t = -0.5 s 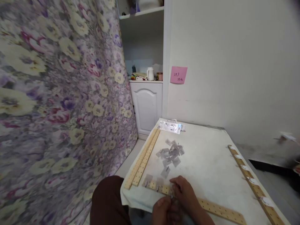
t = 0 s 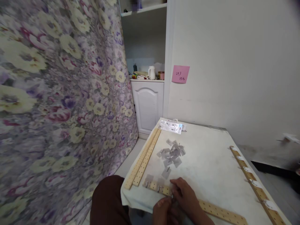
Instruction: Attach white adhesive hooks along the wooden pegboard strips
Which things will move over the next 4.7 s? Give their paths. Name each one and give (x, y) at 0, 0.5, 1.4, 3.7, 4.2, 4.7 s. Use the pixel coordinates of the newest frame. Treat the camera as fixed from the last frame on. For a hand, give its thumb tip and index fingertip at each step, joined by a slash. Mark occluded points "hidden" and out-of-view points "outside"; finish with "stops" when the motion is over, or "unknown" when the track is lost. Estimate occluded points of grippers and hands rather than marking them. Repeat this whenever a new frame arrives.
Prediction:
clear square adhesive hook: (166, 172) (166, 172) (166, 172) (166, 171) (177, 173) (188, 181)
right hand: (176, 191)/(171, 182) (175, 191)/(172, 183) (176, 192)/(172, 184) (171, 169)/(167, 168) (184, 174)/(182, 174) (194, 186)/(195, 187)

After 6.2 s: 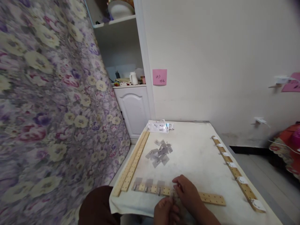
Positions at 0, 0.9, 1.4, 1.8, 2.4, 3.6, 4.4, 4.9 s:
clear square adhesive hook: (174, 194) (172, 189) stops
clear square adhesive hook: (157, 162) (157, 162) (157, 162) (157, 162) (157, 162) (157, 162) (153, 162) (169, 171)
right hand: (178, 186)/(174, 184) (177, 191)/(173, 184) (177, 190)/(173, 184) (177, 190)/(174, 183) (177, 191)/(174, 184) (181, 187)/(178, 183) (182, 188)/(177, 183) (179, 168)/(177, 173)

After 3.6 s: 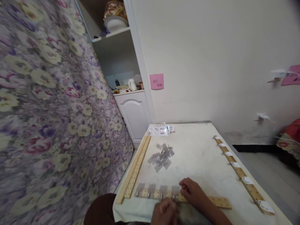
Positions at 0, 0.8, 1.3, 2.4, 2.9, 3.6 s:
clear square adhesive hook: (158, 167) (155, 166) (172, 174) (170, 192) (183, 206) (187, 194)
right hand: (184, 191)/(181, 187) (184, 192)/(180, 188) (180, 172)/(178, 176) (175, 189)/(175, 193) (185, 194)/(186, 194) (191, 188)/(187, 184)

